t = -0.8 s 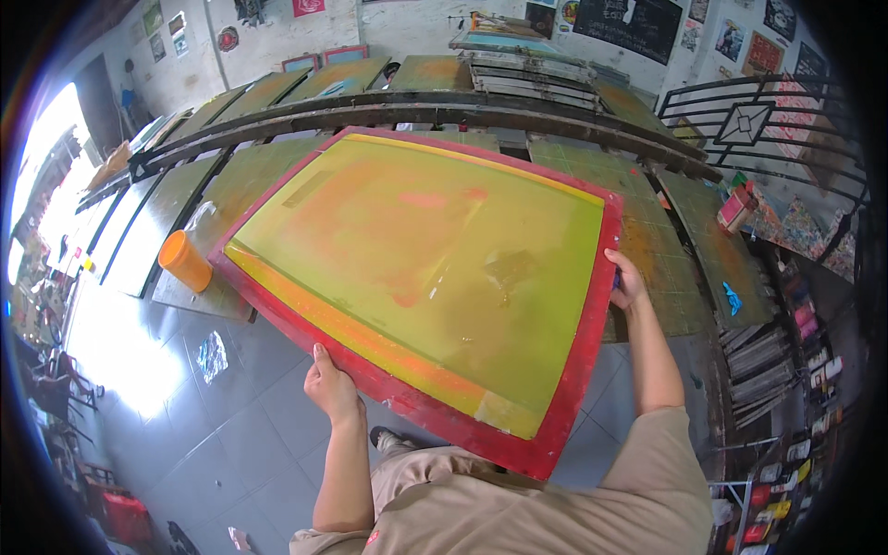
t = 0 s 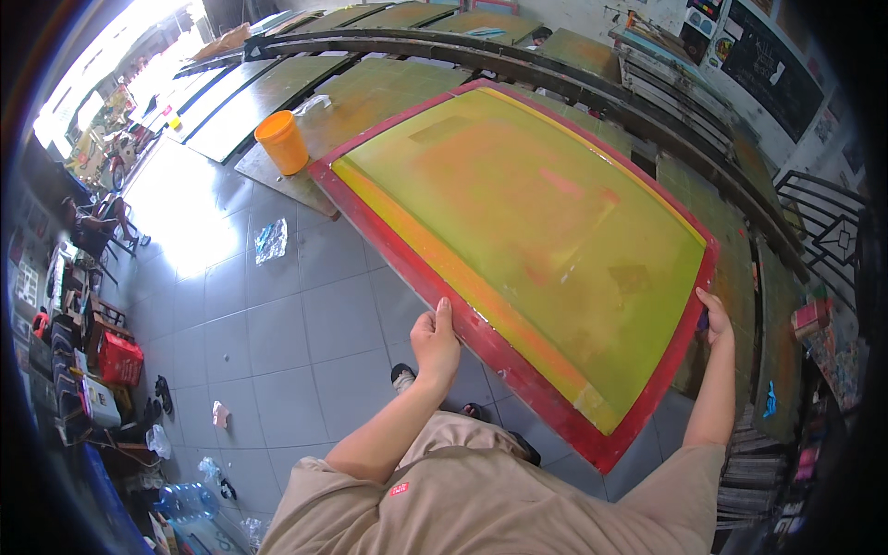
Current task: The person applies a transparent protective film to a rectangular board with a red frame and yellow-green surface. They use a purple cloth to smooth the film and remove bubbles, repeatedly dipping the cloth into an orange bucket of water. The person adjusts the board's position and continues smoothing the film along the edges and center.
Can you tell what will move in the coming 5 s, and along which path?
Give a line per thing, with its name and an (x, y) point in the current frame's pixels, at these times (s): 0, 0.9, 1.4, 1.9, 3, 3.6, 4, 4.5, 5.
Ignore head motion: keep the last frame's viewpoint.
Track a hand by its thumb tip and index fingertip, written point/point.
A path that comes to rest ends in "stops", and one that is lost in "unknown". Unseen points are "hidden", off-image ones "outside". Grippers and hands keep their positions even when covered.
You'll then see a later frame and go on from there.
red-framed yellow-green screen board: (520, 243) (555, 258) (600, 307) stops
purple cloth: (703, 321) (724, 352) (691, 438) (674, 466) (694, 399) (658, 411) (641, 396) (648, 394) (651, 395)
small piece of transparent film: (592, 404) (592, 404) hidden hidden (712, 385) (702, 390) (693, 361) (689, 367) (687, 369)
left hand: (443, 297)/(450, 322) (515, 357)/(508, 374) (652, 378)/(666, 384) (642, 390)/(649, 393) (636, 373)/(652, 375) (623, 386)/(634, 391) (612, 381)/(629, 381) stops
right hand: (700, 288)/(689, 289) (732, 352)/(730, 323) (702, 447)/(709, 421) (687, 476)/(693, 451) (709, 397)/(702, 374) (651, 417)/(663, 394) (646, 407)/(651, 384) stops

